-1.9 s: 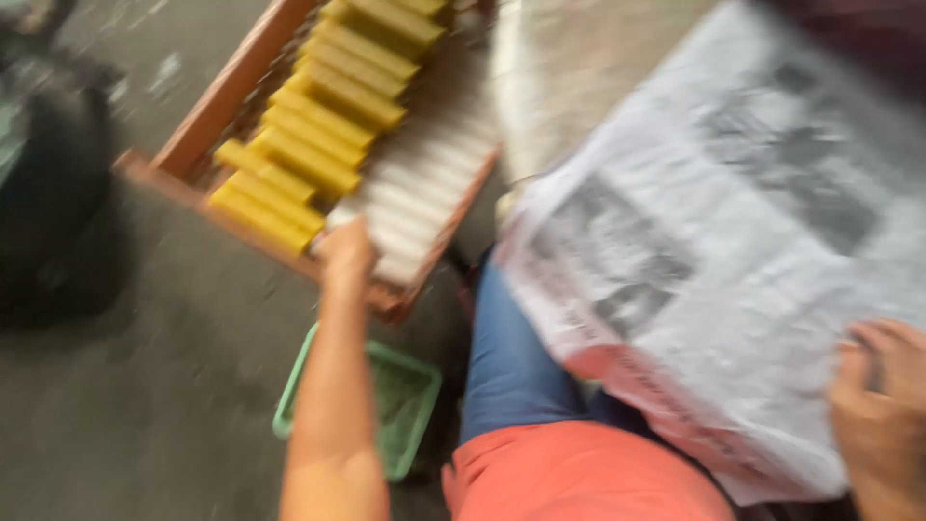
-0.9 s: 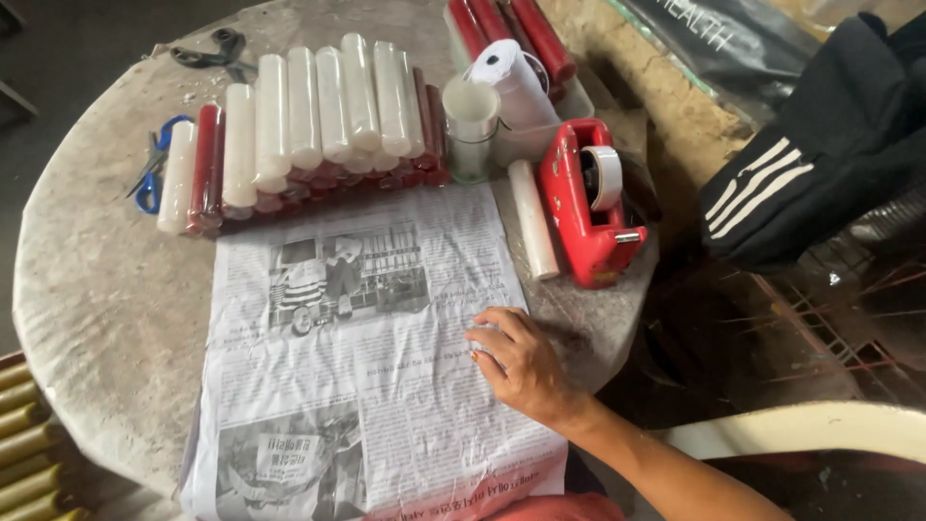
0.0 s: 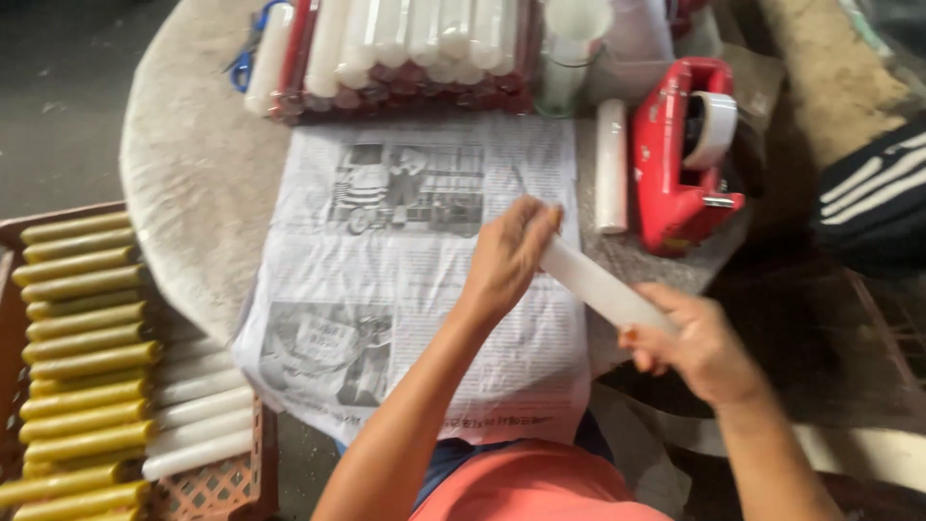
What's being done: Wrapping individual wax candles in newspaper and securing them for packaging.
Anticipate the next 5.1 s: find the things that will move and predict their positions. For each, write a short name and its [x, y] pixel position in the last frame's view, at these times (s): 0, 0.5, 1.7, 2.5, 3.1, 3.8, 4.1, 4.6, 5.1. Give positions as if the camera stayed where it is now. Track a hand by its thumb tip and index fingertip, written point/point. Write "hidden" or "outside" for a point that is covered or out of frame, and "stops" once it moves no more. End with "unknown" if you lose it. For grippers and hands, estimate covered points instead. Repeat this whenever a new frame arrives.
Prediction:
white wax candle: [605, 291] [679, 306] [636, 354] [731, 302] [770, 298] [680, 319] [683, 321] [686, 331] [622, 262]
left hand: [549, 215]/[559, 234] [653, 394]/[657, 364] [622, 423]/[635, 390] [688, 386]/[669, 352] [676, 404]/[677, 355] [722, 336]/[696, 253] [704, 323]/[694, 275] [635, 278]/[632, 253] [590, 245]/[580, 213]
right hand: [632, 326]/[618, 298] [642, 331]/[621, 298] [679, 341]/[641, 301] [781, 254]/[720, 251] [809, 272]/[752, 259] [654, 332]/[674, 317] [649, 341]/[666, 319] [656, 337]/[695, 306] [743, 355]/[739, 344]

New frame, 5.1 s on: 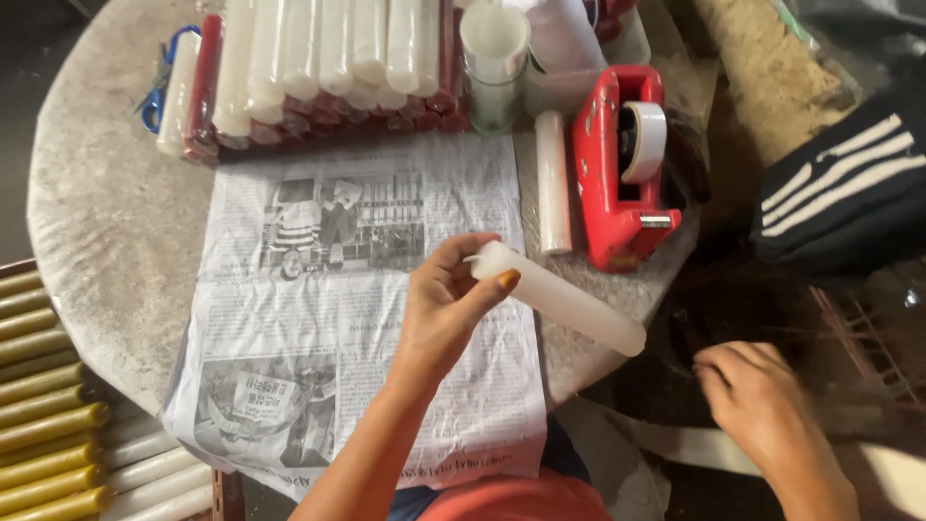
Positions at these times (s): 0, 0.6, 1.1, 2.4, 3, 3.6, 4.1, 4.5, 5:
white wax candle: [558, 298] [597, 320] [623, 312] [645, 316] [560, 314] [393, 308] [388, 341] [394, 349] [395, 347]
clear plastic wrapping sheet: hidden hidden [511, 41] [425, 39] [421, 309] [392, 331] [372, 341] [373, 346] [388, 336]
left hand: [522, 284]/[513, 247] [481, 68]/[493, 74] [514, 69]/[492, 47] [432, 36]/[449, 23] [407, 346]/[415, 333] [405, 357]/[405, 347] [390, 367]/[396, 371] [387, 381]/[393, 378] [386, 379]/[397, 380]
right hand: [698, 370]/[694, 358] [601, 364]/[595, 364] [622, 355]/[603, 322] [636, 356]/[636, 362] [561, 369]/[564, 356] [422, 327]/[397, 299] [427, 345]/[398, 319] [432, 342]/[403, 324] [423, 355]/[391, 332]

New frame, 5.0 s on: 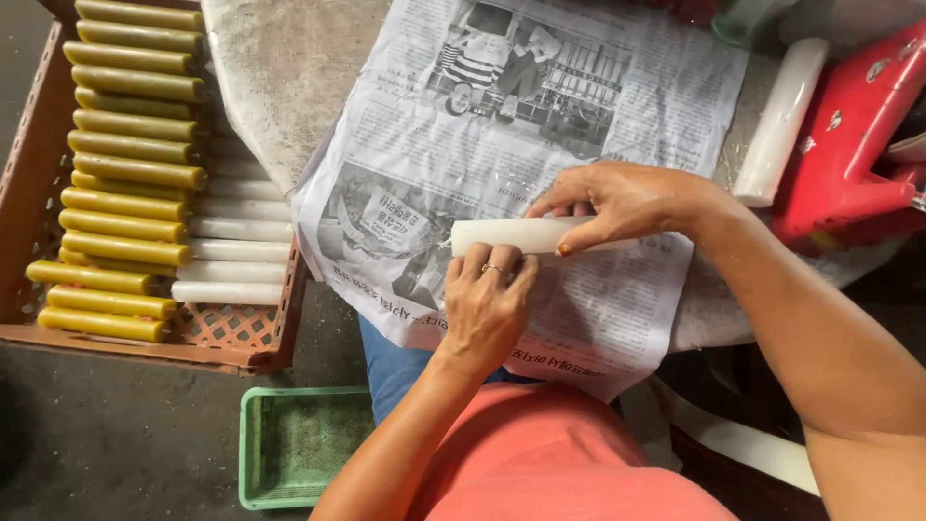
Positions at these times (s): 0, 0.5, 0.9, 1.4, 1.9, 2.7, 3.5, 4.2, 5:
left hand: [522, 263]/[533, 268] [530, 249]/[529, 263] [529, 237]/[528, 241] [540, 240]/[537, 215] [542, 242]/[542, 220] [542, 242]/[542, 220] [532, 225]/[539, 209] [532, 245]/[525, 218] [534, 198]/[527, 180]
right hand: [562, 256]/[530, 221] [558, 252]/[526, 221] [575, 261]/[563, 218] [572, 241]/[558, 216] outside [865, 246]/[867, 251] [559, 233]/[561, 213] [558, 244]/[550, 218] [564, 251]/[565, 219]

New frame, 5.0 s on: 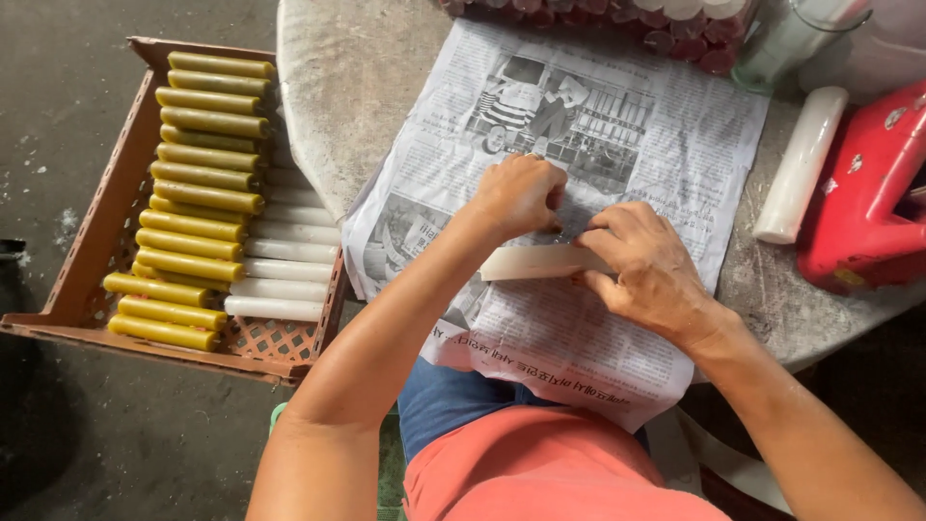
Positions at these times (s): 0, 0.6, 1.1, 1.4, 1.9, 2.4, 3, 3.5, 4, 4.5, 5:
white wax candle: [561, 260] [558, 263] [568, 263] [581, 261] [583, 253] [587, 246] [590, 246] [593, 239] [587, 228] [589, 229] [582, 225]
clear plastic wrapping sheet: [564, 239] [561, 252] [568, 258] [581, 257] [583, 253] [587, 246] [590, 246] [593, 239] [587, 228] [589, 229] [582, 225]
left hand: [558, 226]/[551, 210] [564, 234]/[566, 231] [560, 272]/[576, 200] [555, 269]/[590, 201] [574, 265]/[575, 251] [562, 258]/[577, 237] [543, 264]/[581, 237] [548, 253]/[581, 230] [561, 259]/[580, 240] [562, 253]/[576, 238] [566, 243]/[575, 218]
right hand: [586, 277]/[587, 247] [564, 271]/[582, 246] [570, 273]/[581, 248] [599, 294]/[602, 236] [602, 264]/[595, 241] [609, 260]/[607, 237] outside outside [638, 236]/[632, 255] [586, 234]/[608, 256] [599, 249]/[608, 239]

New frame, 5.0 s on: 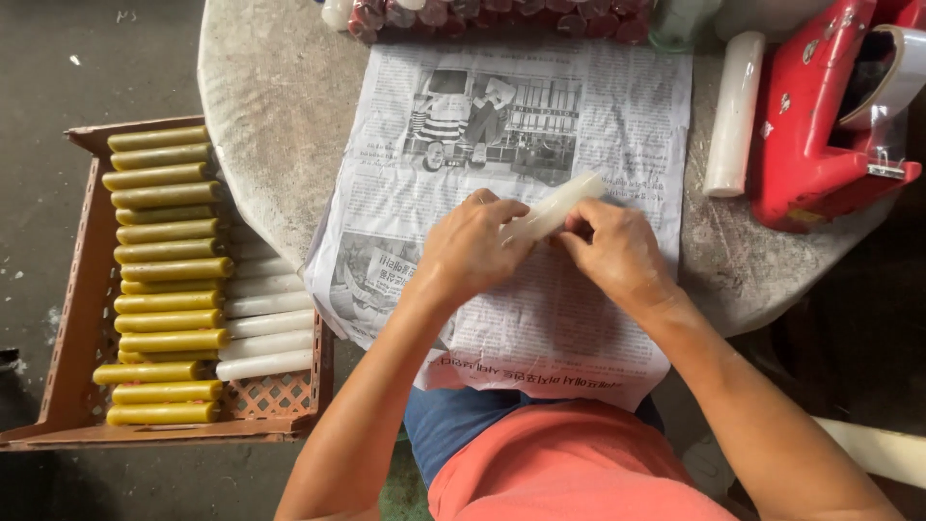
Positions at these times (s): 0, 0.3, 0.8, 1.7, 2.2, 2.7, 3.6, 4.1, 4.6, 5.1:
white wax candle: [535, 220] [535, 228] [569, 179] [596, 188] [600, 184] [591, 183] [597, 184] [621, 208] [618, 208] [599, 197]
clear plastic wrapping sheet: [535, 220] [535, 228] [569, 179] [596, 188] [600, 184] [591, 183] [597, 184] [621, 207] [618, 208] [599, 197]
left hand: [521, 243]/[527, 216] [570, 235]/[543, 195] [584, 211]/[564, 168] [618, 204]/[593, 143] [616, 194]/[600, 145] [610, 182]/[597, 124] [635, 174]/[624, 115] [667, 230]/[611, 168] [640, 233]/[623, 163] [625, 247]/[576, 142]
right hand: [559, 239]/[565, 228] [610, 252]/[601, 222] [925, 185]/[917, 172] [890, 143]/[884, 149] [875, 215]/[875, 215] [771, 203]/[751, 196] [643, 142]/[636, 129] [640, 165]/[668, 144] [659, 146]/[665, 136] [582, 231]/[596, 186]

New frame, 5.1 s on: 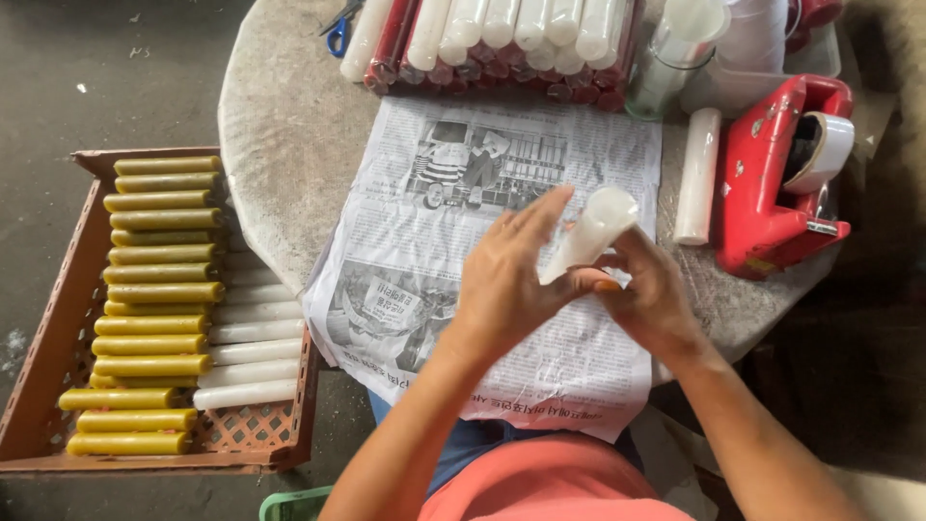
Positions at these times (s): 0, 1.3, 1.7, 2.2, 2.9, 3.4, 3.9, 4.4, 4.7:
white wax candle: [587, 237] [596, 238] [598, 233] [584, 226] [585, 222] [602, 244] [612, 266] [606, 308] [587, 242]
clear plastic wrapping sheet: [587, 237] [596, 238] [598, 233] [584, 226] [585, 222] [602, 244] [612, 266] [606, 308] [587, 242]
left hand: [610, 282]/[568, 189] [614, 251]/[593, 210] [615, 243]/[593, 207] [602, 230]/[585, 180] [614, 232]/[595, 177] [632, 259]/[619, 207] [634, 301]/[600, 193] [633, 396]/[671, 384] [528, 284]/[543, 239]
right hand: [571, 268]/[584, 228] [817, 259]/[815, 265] [816, 266]/[816, 266] [728, 246]/[702, 249] [636, 207]/[617, 206] [617, 226]/[630, 224] [594, 220]/[594, 199] [633, 280]/[567, 307] [564, 282]/[567, 241]

